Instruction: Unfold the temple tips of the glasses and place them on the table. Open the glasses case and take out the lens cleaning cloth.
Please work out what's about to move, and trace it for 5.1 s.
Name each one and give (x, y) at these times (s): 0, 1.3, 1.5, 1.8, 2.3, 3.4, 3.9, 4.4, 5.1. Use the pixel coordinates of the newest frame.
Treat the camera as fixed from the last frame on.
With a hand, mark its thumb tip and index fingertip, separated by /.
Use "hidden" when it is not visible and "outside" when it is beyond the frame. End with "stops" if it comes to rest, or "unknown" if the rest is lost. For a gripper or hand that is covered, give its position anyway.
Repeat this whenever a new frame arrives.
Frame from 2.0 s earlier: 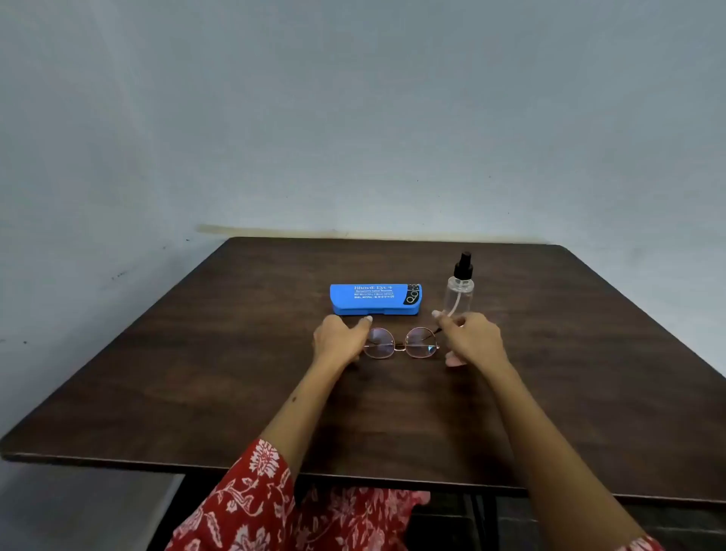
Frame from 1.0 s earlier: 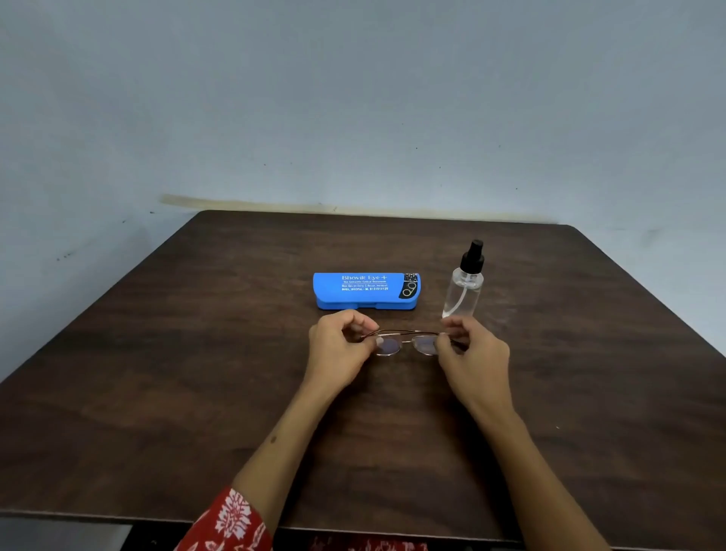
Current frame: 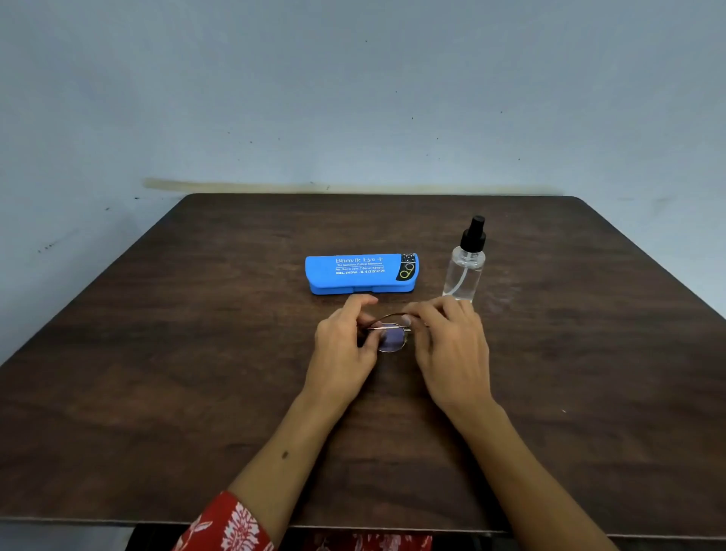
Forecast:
metal-framed glasses: (404, 332) (426, 336) (426, 336) (401, 334) stops
blue glasses case: (362, 274) (362, 274) (362, 274) (362, 274) (362, 274) (316, 277) (315, 264) (304, 265) (300, 267)
left hand: (378, 330)/(377, 298) (382, 320)/(379, 306) (383, 327)/(375, 298) (348, 324)/(347, 290) (319, 304)/(294, 249) (293, 302)/(269, 255) (295, 303)/(262, 249) (284, 301)/(250, 253) (279, 296)/(245, 251)
right hand: (413, 313)/(409, 313) (501, 286)/(496, 280) (497, 294)/(498, 276) (519, 300)/(544, 260) (330, 267)/(341, 234) (297, 286)/(301, 261) (313, 232)/(309, 223) (339, 256)/(347, 245) (331, 262)/(336, 253)

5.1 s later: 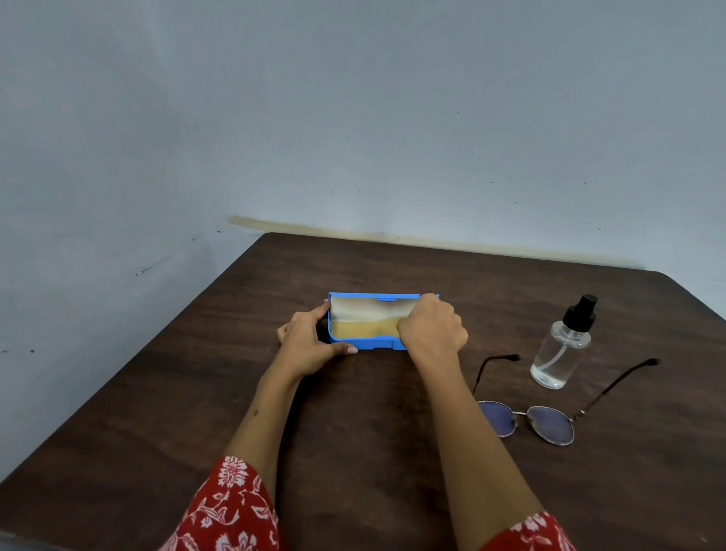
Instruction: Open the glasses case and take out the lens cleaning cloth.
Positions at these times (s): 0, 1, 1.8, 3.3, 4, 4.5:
yellow cleaning cloth: (372, 329) (453, 327) (507, 506) outside (485, 498) (481, 482)
left hand: (357, 347)/(325, 297) (385, 320)/(372, 283) outside/(523, 518) outside (495, 509)/(499, 496) (490, 506)/(482, 464)
right hand: (417, 321)/(420, 311) (473, 242)/(493, 297) (529, 449)/(521, 431) (551, 464)/(561, 417) (516, 513)/(491, 494) (513, 484)/(493, 469)

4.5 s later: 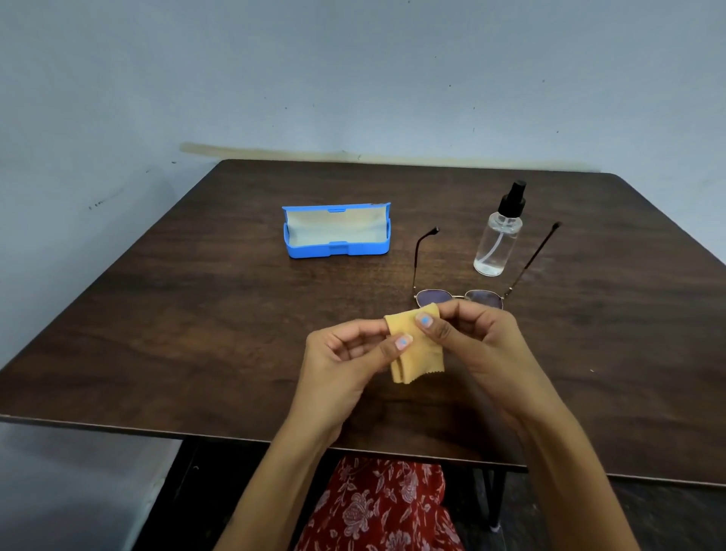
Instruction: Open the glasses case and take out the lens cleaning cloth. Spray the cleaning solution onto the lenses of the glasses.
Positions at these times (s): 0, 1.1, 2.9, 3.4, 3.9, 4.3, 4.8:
yellow cleaning cloth: (415, 344) (410, 354) (412, 364) stops
clear spray bottle with black top: (500, 232) (500, 232) hidden hidden (557, 311) (517, 314) (508, 289)
left hand: (406, 345)/(406, 320) (390, 346)/(407, 339) unknown
right hand: (424, 325)/(412, 320) (429, 345)/(410, 344) unknown

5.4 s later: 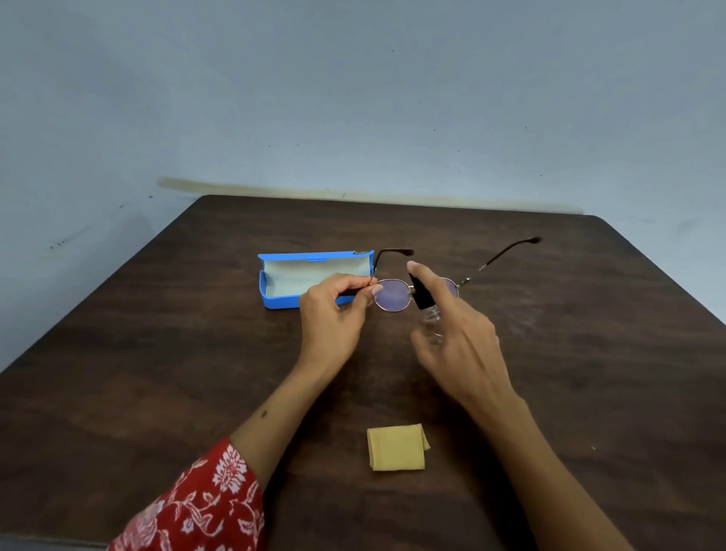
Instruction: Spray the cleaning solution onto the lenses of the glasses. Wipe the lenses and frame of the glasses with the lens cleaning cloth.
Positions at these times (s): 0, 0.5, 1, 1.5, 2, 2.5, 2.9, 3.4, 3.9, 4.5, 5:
metal-framed glasses: (412, 289) (411, 281) (405, 276) (399, 275) (402, 275) (400, 309) (405, 317) (403, 309) (394, 313) stops
yellow cleaning cloth: (397, 448) (397, 448) (397, 448) (397, 448) (397, 448) (395, 453) (402, 393) (371, 320) (367, 324) (371, 317) (358, 333)
clear spray bottle with black top: (432, 316) (449, 311) (470, 312) (516, 294) stops
left hand: (375, 286)/(375, 277) (368, 280)/(368, 269) (360, 274)/(361, 263) (356, 274)/(355, 260) (356, 276)/(355, 264) (356, 307)/(357, 301) (361, 314)/(360, 310) (360, 317)/(359, 309) (360, 317)/(355, 313) (353, 320)/(352, 311) (351, 320)/(350, 311)
right hand: (422, 328)/(409, 260) (436, 325)/(430, 255) (456, 323)/(456, 259) (492, 286)/(523, 267) (486, 300)/(568, 270) (378, 455)/(390, 409) (386, 393)/(400, 381) (385, 321)/(376, 322) (376, 339)/(365, 329) (374, 341)/(368, 331) (367, 351)/(357, 340)

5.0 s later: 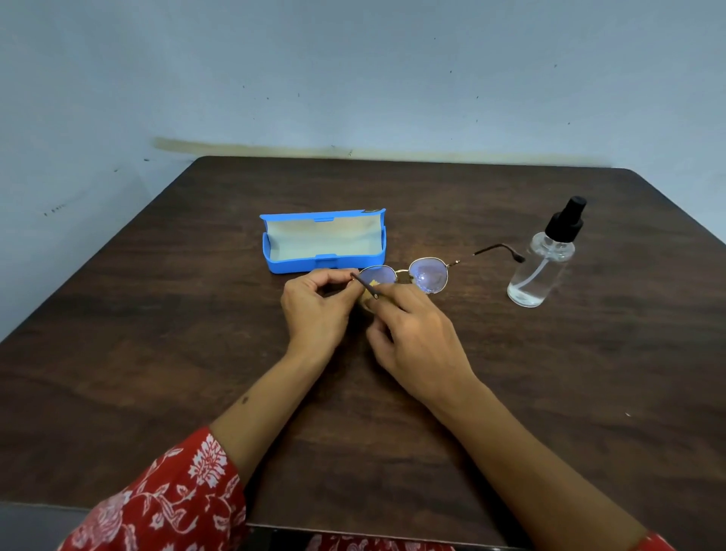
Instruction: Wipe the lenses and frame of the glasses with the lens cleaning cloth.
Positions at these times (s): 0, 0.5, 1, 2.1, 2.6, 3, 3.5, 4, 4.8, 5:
yellow cleaning cloth: (371, 295) (378, 288) (373, 293) (380, 280) (368, 290) (376, 281) (366, 292) (376, 281) (378, 277) (369, 288)
right hand: (381, 314)/(369, 303) (385, 311)/(377, 298) (384, 314)/(372, 296) (389, 307)/(379, 294) (379, 316)/(367, 295) (384, 310)/(374, 290) (379, 314)/(366, 295) (388, 306)/(376, 286) (390, 306)/(376, 287) (383, 315)/(367, 295)

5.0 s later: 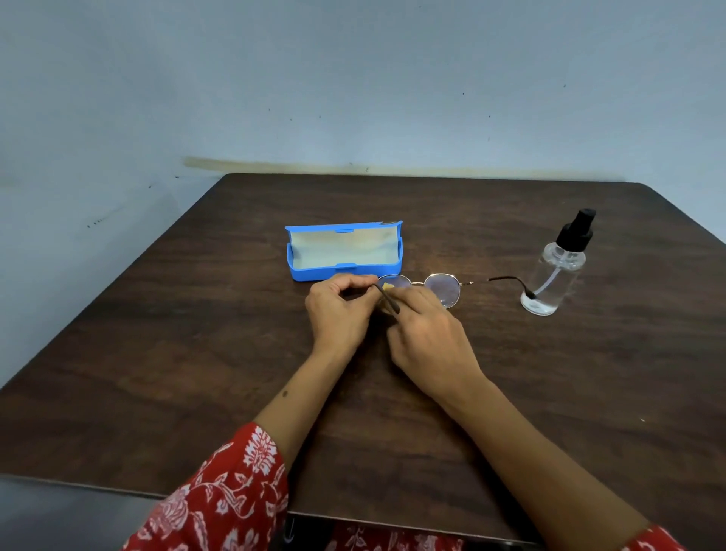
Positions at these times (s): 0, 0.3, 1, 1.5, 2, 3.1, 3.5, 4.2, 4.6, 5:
yellow cleaning cloth: (387, 294) (385, 296) (395, 282) (386, 291) (399, 278) (384, 287) (400, 275) (388, 286) (391, 285) (399, 276)
right hand: (401, 319)/(385, 301) (402, 319)/(384, 301) (414, 308)/(398, 288) (405, 307)/(391, 290) (418, 304)/(404, 283) (407, 305)/(393, 287) (411, 307)/(403, 284) (406, 309)/(394, 287) (408, 308)/(397, 289) (413, 309)/(403, 285)

